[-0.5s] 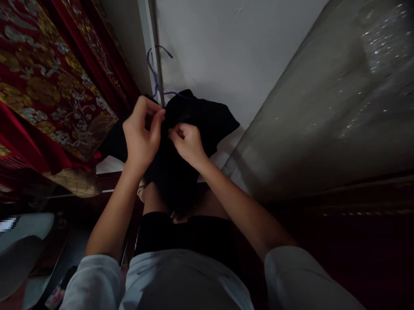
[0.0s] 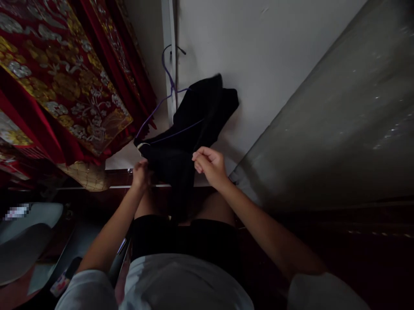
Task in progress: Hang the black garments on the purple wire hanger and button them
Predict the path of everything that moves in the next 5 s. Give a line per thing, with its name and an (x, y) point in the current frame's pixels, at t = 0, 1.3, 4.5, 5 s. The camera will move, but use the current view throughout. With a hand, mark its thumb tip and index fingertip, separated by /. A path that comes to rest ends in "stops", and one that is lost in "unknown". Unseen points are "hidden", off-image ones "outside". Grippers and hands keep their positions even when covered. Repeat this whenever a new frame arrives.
black short-sleeved garment: (184, 138) (193, 188) (205, 194) (165, 221)
purple wire hanger: (177, 108) (177, 108) (164, 69) (133, 121)
right hand: (193, 153)/(196, 161) (201, 152)/(185, 148) (199, 85)/(201, 60) (187, 138)/(181, 127)

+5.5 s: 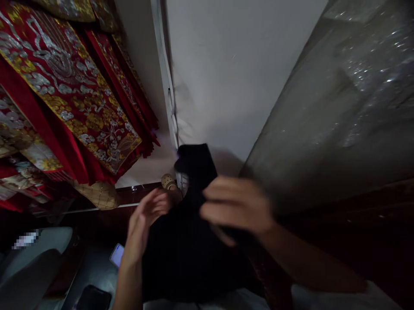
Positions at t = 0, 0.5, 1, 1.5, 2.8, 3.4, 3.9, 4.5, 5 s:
black short-sleeved garment: (184, 228) (183, 230) (181, 157) (185, 167) (190, 162) (187, 165) (188, 159) (185, 164) (188, 167)
purple wire hanger: (172, 165) (191, 187) (199, 116) (182, 133) stops
left hand: (145, 210)/(152, 195) (165, 212)/(179, 201) (158, 169)/(162, 160) (181, 177)/(178, 172) (200, 196)/(188, 181) (189, 186)/(191, 187) (188, 161)/(181, 176) (197, 197)/(196, 203) (184, 151)/(187, 141)

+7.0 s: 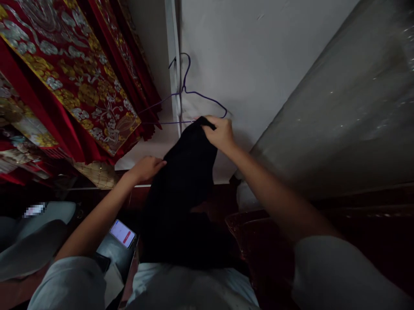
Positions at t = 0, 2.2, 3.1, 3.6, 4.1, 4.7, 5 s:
black short-sleeved garment: (184, 172) (199, 136) (165, 172) (175, 129) (186, 151) (177, 150) (181, 148)
purple wire hanger: (183, 105) (195, 81) (154, 145) (170, 77) (182, 113) stops
left hand: (169, 164)/(162, 173) (166, 104)/(171, 89) (135, 140)/(148, 126) (153, 137)/(158, 122) (175, 164)/(179, 162) (171, 171)/(168, 165) (182, 186)/(182, 179)
right hand: (201, 126)/(195, 122) (279, 79)/(267, 93) (208, 134)/(204, 140) (230, 70)/(230, 79) (238, 115)/(244, 111) (192, 186)/(196, 192) (191, 183)/(192, 193)

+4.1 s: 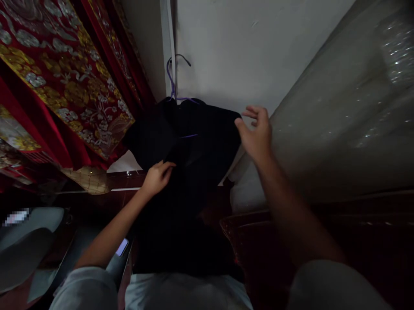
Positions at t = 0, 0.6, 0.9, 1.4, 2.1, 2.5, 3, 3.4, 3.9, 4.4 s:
black short-sleeved garment: (182, 155) (173, 153) (178, 151) (179, 151) (176, 149) (179, 154) (180, 157) (185, 152) (181, 154) (177, 157)
left hand: (170, 168)/(175, 166) (167, 176)/(164, 169) (178, 192)/(178, 184) (184, 192)/(185, 194) (177, 191)/(180, 187) (158, 204)/(153, 190) (152, 209)/(150, 197) (188, 193)/(189, 195) (187, 191)/(188, 184) (183, 192)/(185, 194)
right hand: (235, 120)/(241, 115) (188, 190)/(191, 196) (188, 188)/(188, 198) (184, 195)/(186, 196) (181, 169)/(183, 177) (185, 189)/(182, 195) (194, 187)/(197, 200) (193, 192)/(196, 200) (191, 193)/(191, 199) (190, 131)/(191, 140)

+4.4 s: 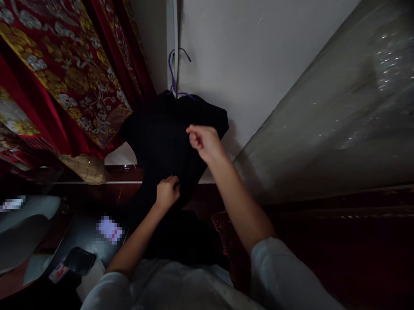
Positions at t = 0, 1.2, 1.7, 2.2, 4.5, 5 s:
black short-sleeved garment: (173, 151) (166, 149) (173, 173) (175, 180) (171, 168) (187, 145)
purple wire hanger: (177, 103) (177, 103) (177, 103) (177, 103) (181, 112) (176, 100)
left hand: (178, 185)/(179, 187) (106, 101)/(116, 109) (150, 147)/(149, 152) (183, 148)/(188, 153) (144, 110)/(147, 105) (141, 105)/(146, 105)
right hand: (186, 125)/(188, 134) (180, 143)/(181, 151) (184, 151)/(187, 157) (184, 159)/(187, 163) (196, 134)/(196, 138) unknown

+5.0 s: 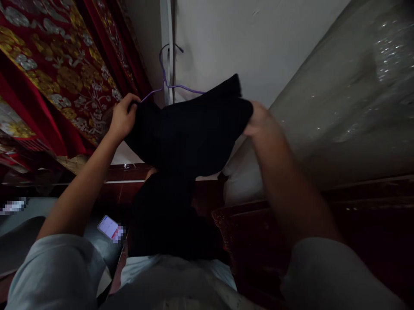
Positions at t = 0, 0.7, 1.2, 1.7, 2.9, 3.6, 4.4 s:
black short-sleeved garment: (184, 142) (184, 134) (166, 144) (172, 184) (168, 142) (175, 142) (173, 139)
purple wire hanger: (171, 96) (162, 96) (136, 97) (148, 138) (170, 100) stops
left hand: (137, 103)/(142, 103) (143, 104)/(142, 105) (129, 102)/(133, 101) (159, 127)/(150, 134) (174, 154)/(173, 148) (178, 184)/(172, 175) (175, 184)/(180, 185)

